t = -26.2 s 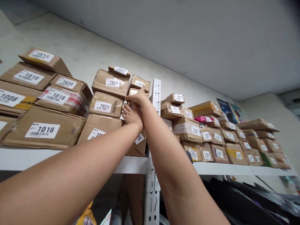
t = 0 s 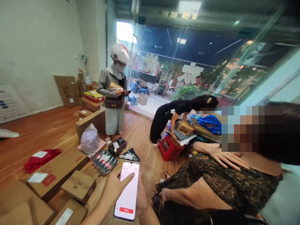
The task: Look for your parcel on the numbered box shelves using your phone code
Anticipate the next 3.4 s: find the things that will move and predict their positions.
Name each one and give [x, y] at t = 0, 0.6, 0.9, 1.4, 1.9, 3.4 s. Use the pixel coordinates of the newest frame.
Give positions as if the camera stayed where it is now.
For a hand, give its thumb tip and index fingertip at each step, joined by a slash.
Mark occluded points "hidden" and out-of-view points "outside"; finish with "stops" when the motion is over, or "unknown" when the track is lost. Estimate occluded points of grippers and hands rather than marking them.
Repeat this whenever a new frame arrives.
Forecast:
smartphone: [127, 191] outside outside outside outside [95, 185]
left hand: [133, 172]/[131, 171] [56, 217]/[72, 197] outside/[49, 204] [8, 217]/outside outside [88, 169]/[90, 182]
right hand: [139, 171]/[118, 173] [77, 193]/[44, 207] [46, 206]/[15, 216] [40, 204]/outside [43, 199]/outside unknown

